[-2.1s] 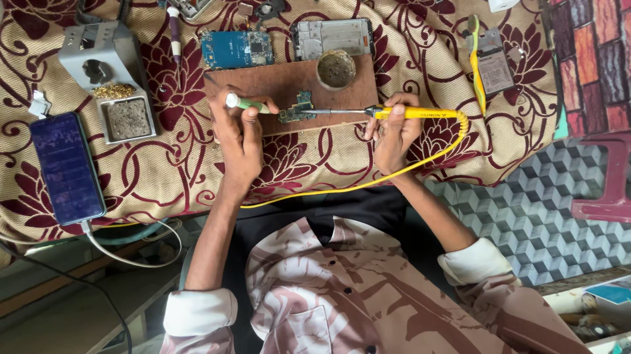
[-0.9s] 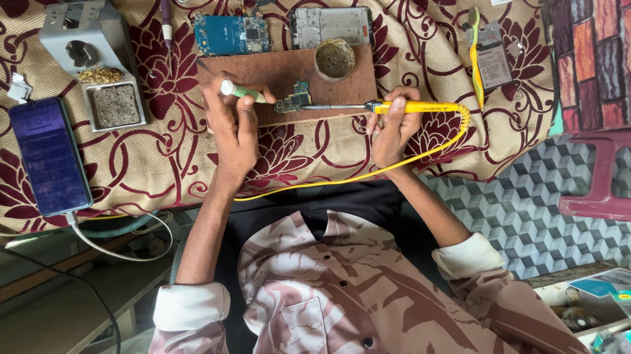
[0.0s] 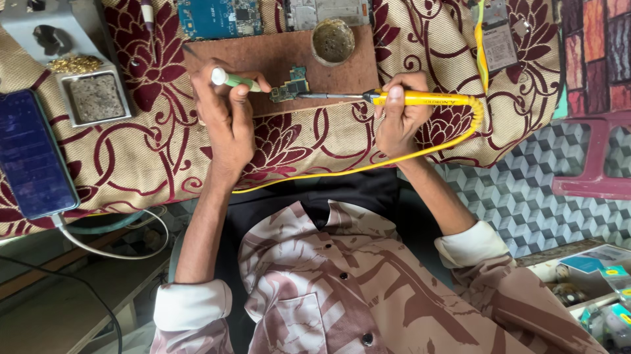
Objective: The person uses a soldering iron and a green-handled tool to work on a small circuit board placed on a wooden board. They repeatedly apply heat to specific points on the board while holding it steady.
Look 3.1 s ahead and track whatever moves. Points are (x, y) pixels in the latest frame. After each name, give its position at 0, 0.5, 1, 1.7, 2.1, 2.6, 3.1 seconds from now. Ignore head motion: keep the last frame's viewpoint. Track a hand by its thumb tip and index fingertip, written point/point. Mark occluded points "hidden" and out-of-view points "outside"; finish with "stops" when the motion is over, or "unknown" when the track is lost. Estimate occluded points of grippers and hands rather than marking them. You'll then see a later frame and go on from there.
yellow soldering iron: (380, 98) (360, 91) (359, 90) (398, 54) (390, 63) (387, 94) (383, 94)
green-handled screwdriver: (244, 84) (249, 79) (254, 72) (253, 71) (252, 71) (247, 71) (244, 71)
left hand: (238, 80)/(230, 69) (244, 76)/(239, 66) (250, 70)/(244, 57) (244, 68)/(239, 52) (246, 68)/(240, 53) (239, 69)/(235, 55) (239, 70)/(233, 56)
right hand: (396, 88)/(389, 89) (358, 82)/(365, 82) (348, 77)/(356, 91) (415, 48)/(405, 50) (405, 57)/(397, 64) (412, 84)/(391, 86) (408, 84)/(389, 84)

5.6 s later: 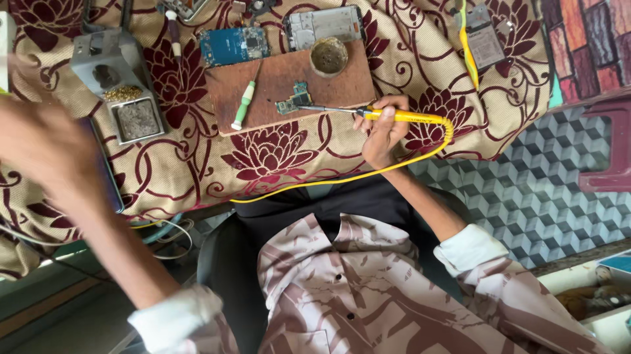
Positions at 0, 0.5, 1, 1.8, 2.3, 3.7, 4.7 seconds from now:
yellow soldering iron: (373, 114) (388, 79) (385, 81) (385, 113) (389, 113) (386, 115) (383, 118)
green-handled screwdriver: (246, 96) (249, 100) (233, 92) (260, 106) (261, 108) (257, 102) (250, 103)
small green circuit board: (296, 100) (296, 100) (296, 100) (296, 100) (296, 100) (297, 102) (286, 110)
right hand: (390, 106)/(379, 105) (391, 76)/(392, 70) (391, 74)/(386, 71) (402, 105)/(389, 106) (410, 107)/(396, 106) (406, 105)/(393, 107) (407, 108)/(393, 112)

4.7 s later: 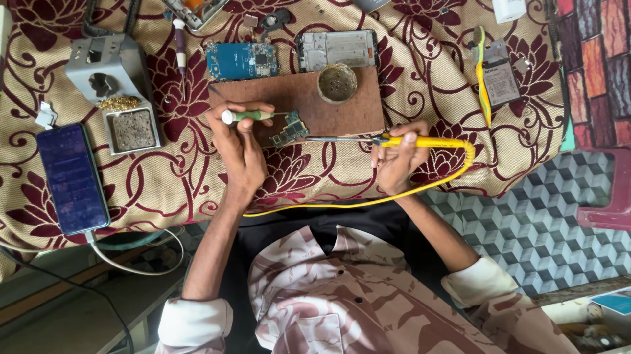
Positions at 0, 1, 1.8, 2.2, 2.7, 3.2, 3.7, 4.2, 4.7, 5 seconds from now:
yellow soldering iron: (388, 141) (385, 134) (385, 129) (387, 128) (384, 128) (387, 131) (389, 130) (390, 130) (390, 133) (386, 135)
small green circuit board: (291, 130) (296, 111) (300, 116) stops
left hand: (242, 117)/(244, 111) (236, 113)/(236, 107) (233, 113)/(233, 108) (234, 115)/(238, 109) (238, 115)/(242, 106) (236, 113)/(239, 107) (241, 109)/(240, 103) (250, 108)/(240, 100) stops
right hand: (414, 134)/(399, 135) (402, 139)/(393, 129) (409, 134)/(392, 123) (411, 128)/(393, 121) (405, 125)/(386, 121) (408, 123)/(391, 124) (411, 130)/(395, 123) (396, 144)/(394, 126) (404, 132)/(394, 127) (398, 132)/(388, 128)

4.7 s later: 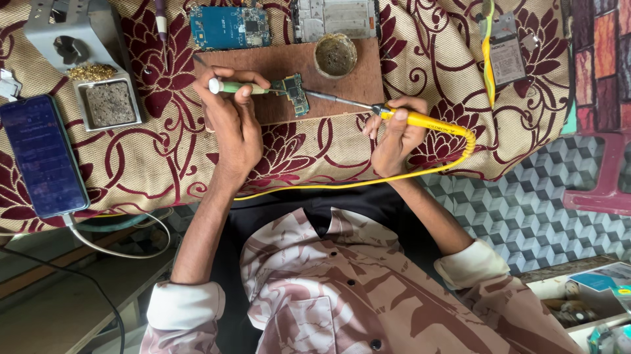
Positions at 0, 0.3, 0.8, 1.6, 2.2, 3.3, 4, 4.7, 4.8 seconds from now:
yellow soldering iron: (387, 113) (383, 115) (388, 111) (388, 109) (387, 109) (411, 93) (405, 75) (414, 62) (407, 69)
green-handled screwdriver: (244, 88) (244, 87) (245, 85) (245, 84) (246, 85) (252, 79) (252, 74) (253, 67) (253, 68)
left hand: (241, 82)/(231, 73) (240, 82)/(231, 74) (240, 81)/(233, 71) (241, 79)/(233, 68) (241, 81)/(233, 65) (249, 84)/(243, 63) (247, 68)/(241, 51) (249, 67)/(239, 38) (251, 66)/(240, 38)
right hand: (402, 112)/(392, 106) (397, 112)/(386, 108) (405, 108)/(393, 105) (404, 106)/(391, 103) (399, 106)/(389, 101) (417, 106)/(420, 85) (409, 80)/(406, 65) (416, 65)/(415, 51) (415, 71)/(412, 56)

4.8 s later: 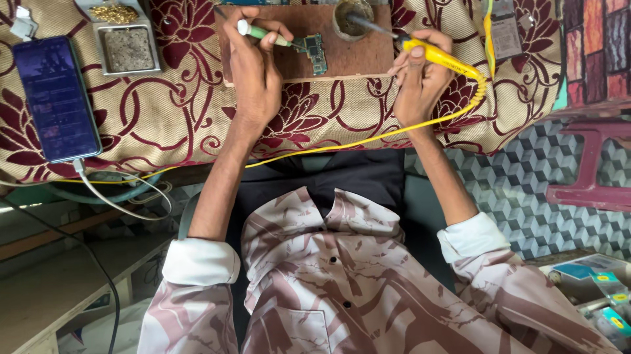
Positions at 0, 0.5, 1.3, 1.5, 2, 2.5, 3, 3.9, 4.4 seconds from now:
yellow soldering iron: (412, 46) (421, 68) (399, 75) (398, 74) (392, 74) (388, 73) (368, 23) (368, 23) (371, 34)
green-handled screwdriver: (266, 35) (265, 40) (263, 43) (264, 41) (262, 40) (262, 38) (261, 41) (252, 42) (264, 40)
left hand: (263, 35)/(257, 2) (260, 39)/(254, 15) (256, 49)/(250, 14) (255, 47)/(251, 14) (254, 42)/(249, 13) (254, 43)/(251, 12) (255, 41)/(248, 10) (245, 35)/(241, 18) (260, 47)/(252, 22)
right hand: (420, 46)/(416, 35) (450, 63)/(427, 56) (416, 76)/(406, 68) (414, 74)/(403, 65) (408, 68)/(398, 61) (398, 63)/(394, 63) (364, 8)/(370, 19) (356, 2)/(367, 32) (372, 17)/(381, 39)

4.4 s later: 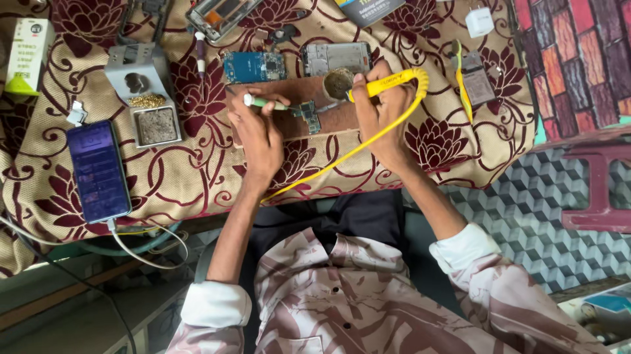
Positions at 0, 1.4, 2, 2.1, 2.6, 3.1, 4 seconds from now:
yellow soldering iron: (359, 92) (388, 120) (388, 128) (387, 129) (385, 125) (386, 127) (386, 133)
right hand: (358, 79)/(368, 96) (386, 123)/(391, 110) (400, 125)/(391, 122) (398, 127)/(390, 123) (397, 121)/(387, 119) (399, 123)/(388, 121) (397, 127)/(388, 128)

